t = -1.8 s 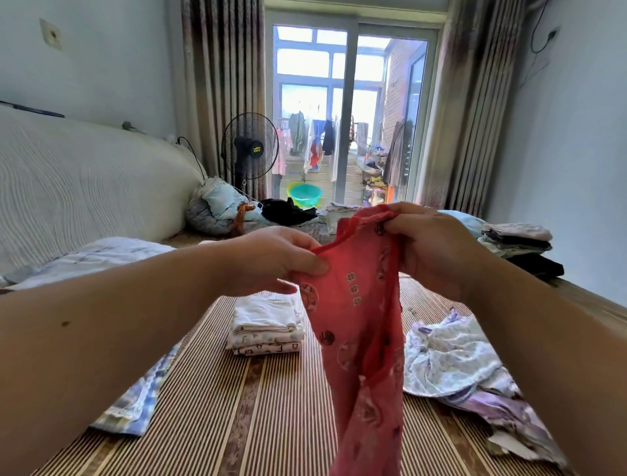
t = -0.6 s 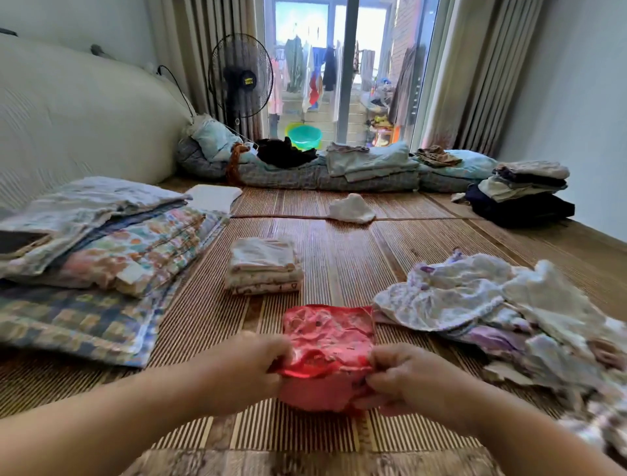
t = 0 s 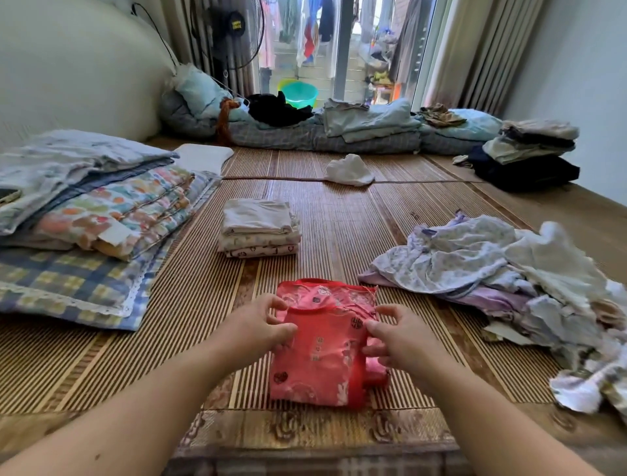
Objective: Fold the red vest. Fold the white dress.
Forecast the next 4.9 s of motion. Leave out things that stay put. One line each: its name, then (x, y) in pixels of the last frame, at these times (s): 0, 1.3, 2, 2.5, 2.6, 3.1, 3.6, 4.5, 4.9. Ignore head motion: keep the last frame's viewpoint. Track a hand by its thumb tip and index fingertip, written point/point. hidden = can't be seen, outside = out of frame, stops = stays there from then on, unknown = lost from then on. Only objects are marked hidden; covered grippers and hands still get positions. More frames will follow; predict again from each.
red patterned vest: (323, 343) (323, 332) (303, 324) (264, 211) (252, 180) (244, 195) (229, 205) stops
white dotted dress: (554, 265) (554, 265) (554, 265) (554, 265) (554, 265) (554, 265) (554, 265) (554, 265) (551, 281)
left hand: (300, 329)/(293, 311) (303, 324)/(266, 323) (292, 352)/(311, 320) (272, 272)/(273, 228) (263, 231)/(260, 191) (239, 222)/(231, 201) (307, 229)/(304, 200) (557, 315)/(562, 295) (573, 285)/(575, 291)
right hand: (366, 322)/(368, 312) (345, 310)/(380, 297) (353, 318)/(350, 297) (319, 277)/(313, 227) (304, 239)/(302, 194) (266, 214)/(266, 206) (308, 230)/(311, 202) (581, 328)/(577, 312) (604, 328)/(609, 306)

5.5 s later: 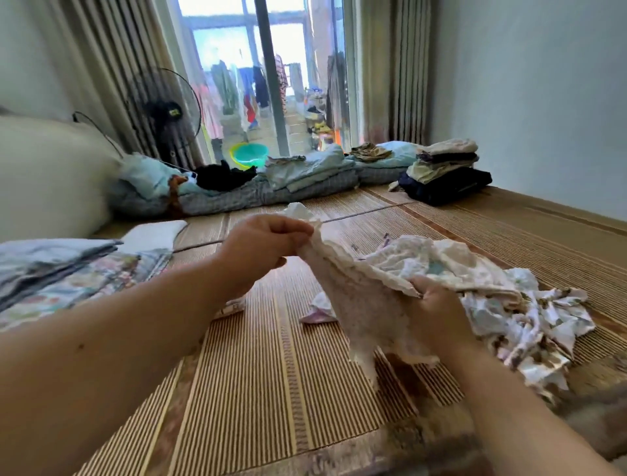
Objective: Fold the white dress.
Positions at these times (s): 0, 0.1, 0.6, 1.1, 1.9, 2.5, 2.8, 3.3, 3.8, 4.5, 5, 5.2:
white dotted dress: (370, 304) (339, 316) (258, 326) (260, 321) (241, 385) (286, 323) (280, 329) (262, 352) (261, 325) (265, 387) (269, 406) (267, 412)
left hand: (307, 237)/(315, 230) (255, 239)/(263, 234) (132, 227)/(132, 222) (186, 361)/(197, 319) (203, 294)/(209, 276) (175, 316)/(171, 334) (126, 267)/(140, 286) (127, 243)/(116, 289) (74, 261)/(92, 274) (156, 323)/(159, 333) (185, 361)/(171, 357) (156, 387)/(151, 392)
right hand: (390, 284)/(388, 297) (365, 274)/(368, 297) (235, 241)/(250, 243) (179, 194)/(181, 208) (158, 340)/(151, 261) (273, 215)/(264, 200) (308, 231)/(309, 238) (292, 205)/(299, 218) (311, 173)/(314, 198) (261, 281)/(281, 279) (302, 322)/(311, 319) (313, 343)/(319, 344)

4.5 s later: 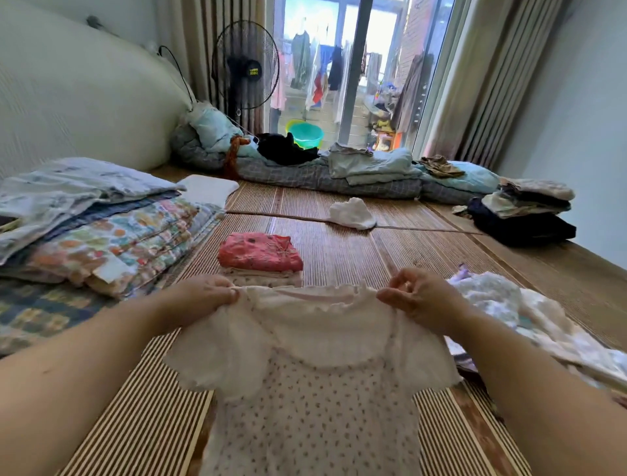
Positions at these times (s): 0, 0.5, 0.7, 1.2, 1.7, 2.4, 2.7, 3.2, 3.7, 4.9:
white dotted dress: (315, 393) (298, 392) (300, 402) (304, 404) (301, 398) (314, 355) (320, 385) (311, 391) (324, 313) (314, 424)
left hand: (235, 294)/(237, 307) (241, 338)/(224, 327) (208, 356)/(202, 359) (300, 341)/(297, 343) (272, 298)/(274, 326) (275, 299)/(276, 278) (263, 350)/(264, 352) (267, 339)/(251, 344) (279, 297)/(271, 277) (256, 437)/(287, 420)
right hand: (372, 289)/(385, 291) (371, 336)/(378, 336) (378, 364)/(385, 368) (331, 334)/(330, 343) (338, 344)/(346, 345) (366, 299)/(368, 293) (374, 373)/(380, 366) (363, 356)/(377, 364) (379, 299)/(379, 289) (338, 391)/(343, 381)

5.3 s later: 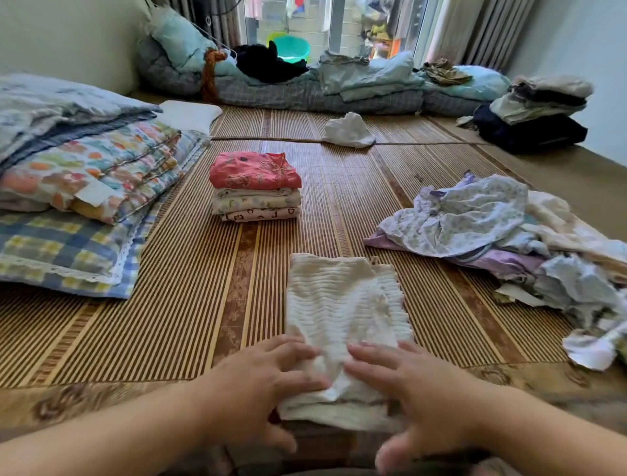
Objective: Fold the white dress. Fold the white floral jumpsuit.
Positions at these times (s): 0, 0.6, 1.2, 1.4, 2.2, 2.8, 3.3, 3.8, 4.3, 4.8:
white dotted dress: (343, 334) (344, 331) (333, 318) (338, 313) (277, 163) (255, 184) (239, 171) stops
white floral jumpsuit with purple bow: (458, 216) (458, 216) (458, 216) (458, 216) (458, 216) (458, 216) (458, 216) (458, 216) (487, 208) (509, 250)
left hand: (305, 440)/(339, 367) (315, 341)/(313, 357) (314, 297)/(292, 255) (309, 295)/(319, 253) (241, 148)/(242, 112) (234, 172)/(222, 154) (387, 220)/(390, 179) (546, 294)/(544, 255) (474, 231)/(466, 236) (453, 292)/(448, 300)
right hand: (374, 468)/(336, 349) (397, 326)/(387, 338) (356, 299)/(374, 304) (374, 284)/(386, 267) (296, 157)/(296, 121) (269, 169)/(272, 148) (379, 225)/(386, 181) (558, 304)/(560, 275) (546, 297)/(543, 271) (538, 254)/(535, 221)

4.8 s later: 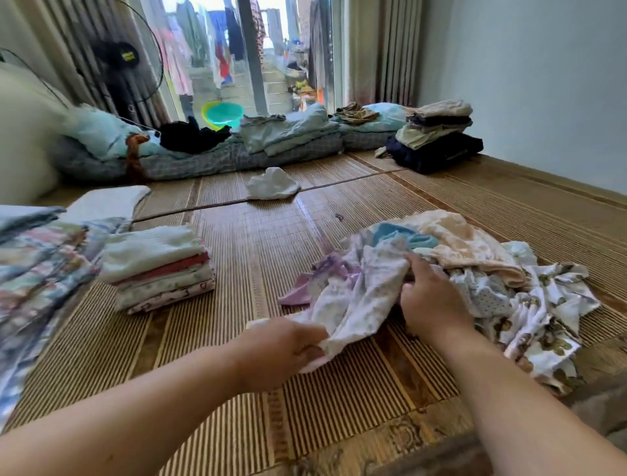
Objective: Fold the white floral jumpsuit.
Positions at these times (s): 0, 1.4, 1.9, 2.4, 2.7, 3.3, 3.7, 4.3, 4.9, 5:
white floral jumpsuit with purple bow: (353, 299) (275, 411) (245, 365) (244, 275) (211, 277) (205, 287) (162, 287) (161, 306) (187, 302) (183, 297)
left hand: (325, 351)/(322, 360) (223, 362)/(214, 366) (139, 262)/(144, 253) outside outside outside outside outside outside outside
right hand: (408, 283)/(402, 251) (300, 379)/(302, 383) (160, 294)/(163, 278) (14, 136)/(110, 126) (123, 129)/(136, 85) (170, 128)/(147, 96) (94, 96)/(99, 86) (107, 157)/(82, 131) outside outside

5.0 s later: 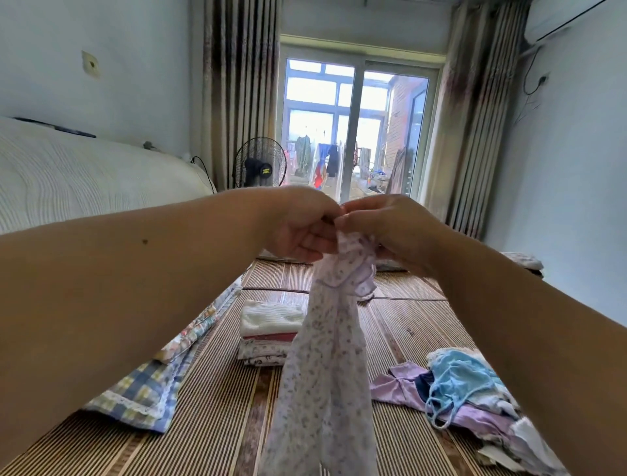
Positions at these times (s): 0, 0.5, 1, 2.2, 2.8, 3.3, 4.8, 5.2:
white floral jumpsuit with purple bow: (328, 363) (348, 347) (352, 345) (350, 447) (344, 448) (341, 448) (332, 459) (336, 455)
left hand: (343, 220)/(346, 230) (338, 271)/(347, 253) (342, 269)/(338, 277) outside (338, 474)/(338, 428) outside (305, 452)/(284, 425) (315, 451)/(303, 418)
right hand: (334, 228)/(330, 221) (372, 231)/(349, 208) (391, 252)/(387, 254) outside (372, 470)/(357, 445) outside (348, 442)/(377, 449) (357, 434)/(357, 441)

